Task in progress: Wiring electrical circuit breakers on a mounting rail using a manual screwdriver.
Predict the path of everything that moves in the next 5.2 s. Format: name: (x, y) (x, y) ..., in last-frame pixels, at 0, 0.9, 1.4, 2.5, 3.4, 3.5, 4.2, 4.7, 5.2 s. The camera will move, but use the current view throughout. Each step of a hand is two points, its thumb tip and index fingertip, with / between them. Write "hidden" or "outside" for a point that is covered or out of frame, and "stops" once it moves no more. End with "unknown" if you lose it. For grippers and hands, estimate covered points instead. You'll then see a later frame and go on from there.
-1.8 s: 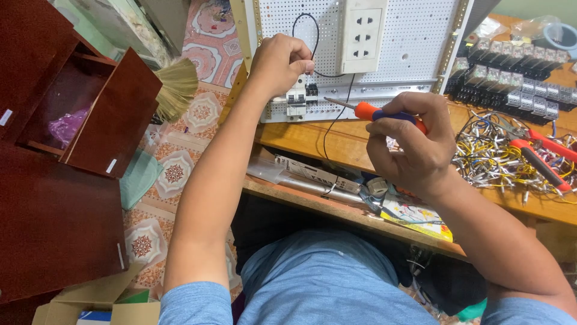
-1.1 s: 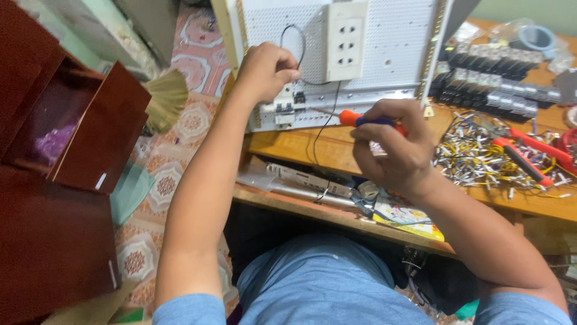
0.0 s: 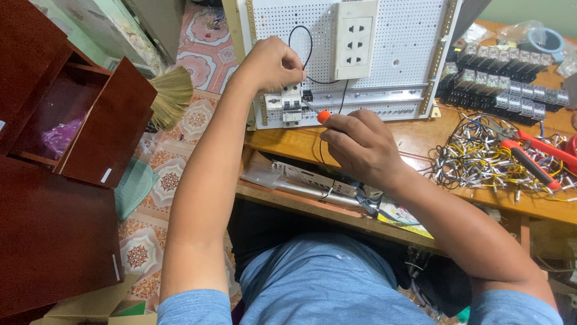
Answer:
orange and blue screwdriver: (325, 117) (315, 135) (316, 127) (313, 134) (316, 134) (316, 134) (312, 126) (311, 123) (309, 118)
right hand: (328, 131)/(325, 135) (319, 146)/(300, 127) (322, 147)/(306, 133) (303, 154)/(302, 118) (316, 149)/(304, 138) (309, 151)/(311, 134) (306, 163)/(315, 140) (306, 159)/(306, 145) (316, 151)/(298, 134)

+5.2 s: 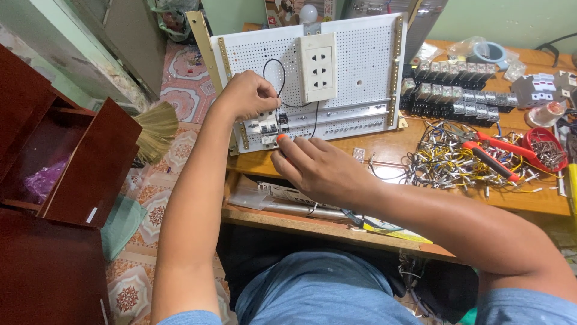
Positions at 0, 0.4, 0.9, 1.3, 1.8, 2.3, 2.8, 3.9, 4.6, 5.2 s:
orange and blue screwdriver: (281, 138) (284, 132) (284, 133) (300, 154) (370, 169) (371, 171) (369, 172) (361, 173) stops
short black wire: (276, 60) (276, 60) (275, 60) (269, 59) (302, 106) (309, 105) (274, 63) (288, 108) (263, 83) (264, 87)
left hand: (275, 104)/(277, 104) (275, 105)/(277, 105) (277, 105)/(278, 105) (276, 99)/(277, 101) (287, 97)/(275, 106) (292, 103)/(288, 107) (288, 99)/(284, 105) (275, 81)/(268, 91) (256, 94)/(257, 70) (252, 104)/(258, 91)
right hand: (290, 167)/(273, 153) (280, 154)/(287, 139) (285, 159)/(295, 149) (290, 166)/(302, 156) (387, 175)/(391, 163) (385, 171)/(387, 163) (381, 172)/(384, 165) (372, 171)/(377, 164) (369, 173)/(378, 164) (367, 175)/(374, 165)

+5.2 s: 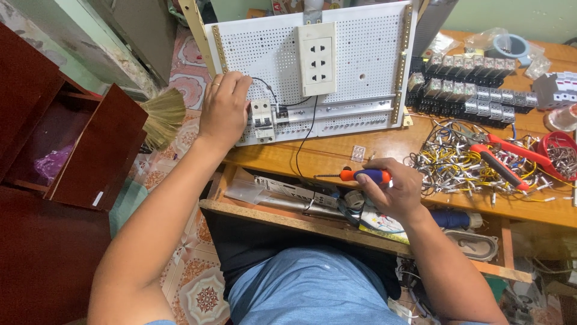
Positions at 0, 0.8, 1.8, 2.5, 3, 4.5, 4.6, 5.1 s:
orange and blue screwdriver: (353, 175) (375, 181) (365, 158) (505, 247) (496, 254) (333, 216) (337, 214) (343, 202)
short black wire: (258, 79) (249, 72) (245, 81) stops
long black wire: (298, 152) (298, 152) (298, 152) (298, 152) (312, 152) (276, 176) (279, 177) (273, 175)
left hand: (244, 96)/(250, 83) (235, 98)/(252, 81) (237, 134)/(238, 121) (362, 150)/(363, 127) (310, 167)/(312, 144) (303, 203)/(292, 180) (309, 212)/(298, 185) (302, 186)/(291, 171)
right hand: (360, 176)/(368, 166) (390, 159)/(381, 168) (343, 132)/(327, 125) (553, 217)/(505, 228) (539, 223)/(496, 233) (308, 220)/(311, 215) (312, 214)/(314, 210) (314, 196)/(319, 196)

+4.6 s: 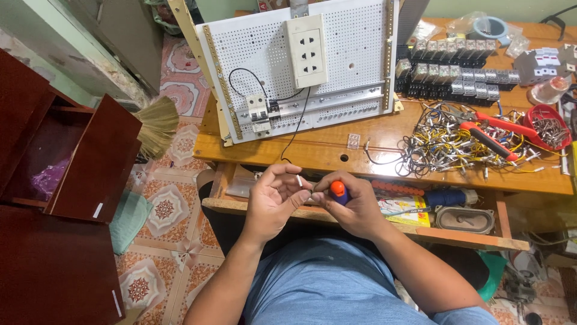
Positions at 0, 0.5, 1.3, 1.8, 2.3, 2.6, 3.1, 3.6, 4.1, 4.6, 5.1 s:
orange and blue screwdriver: (339, 193) (344, 180) (365, 174) (370, 172) (372, 171) (362, 176) (345, 193) (339, 175) (305, 117) stops
long black wire: (284, 151) (284, 146) (298, 138) (297, 136) (295, 141) (286, 150) (273, 149) (229, 56) (239, 24) (242, 29) (253, 48)
left hand: (312, 194)/(299, 169) (304, 169)/(292, 156) (329, 169)/(329, 168) (333, 165)/(334, 162) (328, 174)/(321, 156) (299, 163)/(307, 163) (299, 174)/(304, 172) (239, 69)/(246, 80) (257, 45)/(256, 50) (257, 46)/(257, 53) (269, 63)/(264, 73)
right hand: (315, 196)/(317, 192) (315, 178)/(320, 176) (335, 170)/(348, 155) (339, 171)/(352, 154) (340, 169)/(356, 155) (331, 176)/(345, 163) (318, 192)/(325, 189) (314, 174)/(318, 168) (283, 122)/(282, 99) (275, 118)/(276, 87) (278, 118)/(278, 92)

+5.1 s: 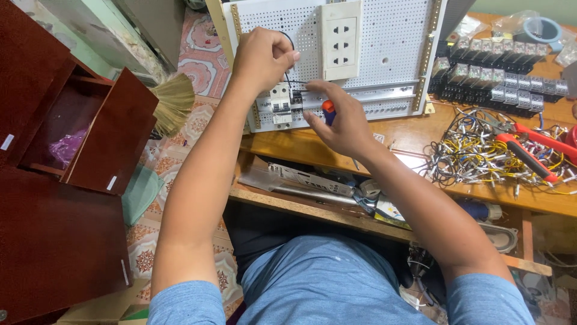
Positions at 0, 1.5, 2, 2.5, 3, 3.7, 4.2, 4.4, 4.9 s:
orange and blue screwdriver: (329, 114) (342, 102) (346, 129) (309, 127) hidden hidden hidden (303, 132) (304, 128)
left hand: (300, 53)/(293, 63) (307, 71)/(302, 68) (305, 68)/(300, 69) (304, 71)/(300, 73) (304, 79)/(302, 76) stops
right hand: (304, 113)/(307, 85) (329, 102)/(324, 82) (332, 140)/(341, 138) (306, 154)/(307, 152) (292, 134)/(294, 126) (298, 133)/(286, 130) (296, 138)/(290, 133) (296, 138)/(285, 130) (301, 135)/(291, 129)

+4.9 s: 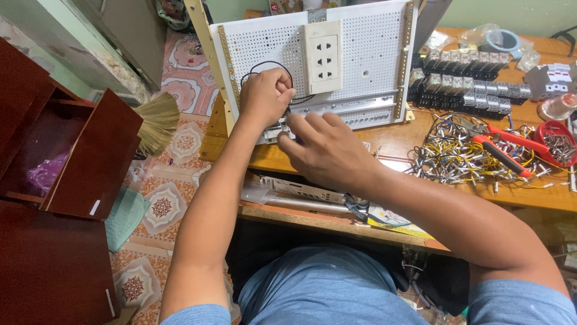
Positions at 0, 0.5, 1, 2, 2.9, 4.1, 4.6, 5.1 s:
orange and blue screwdriver: (297, 139) (299, 141) (299, 142) (300, 131) (352, 127) (350, 135) (350, 137) (348, 140)
long black wire: (269, 61) (268, 61) (268, 63) (268, 64) (266, 62) (269, 63) (270, 65) (270, 74)
right hand: (294, 146)/(284, 140) (302, 146)/(286, 144) (304, 147)/(287, 144) (299, 145)/(297, 146) (360, 137)/(359, 141) (362, 141)/(360, 146) (359, 144)/(360, 147) (357, 147)/(353, 151)

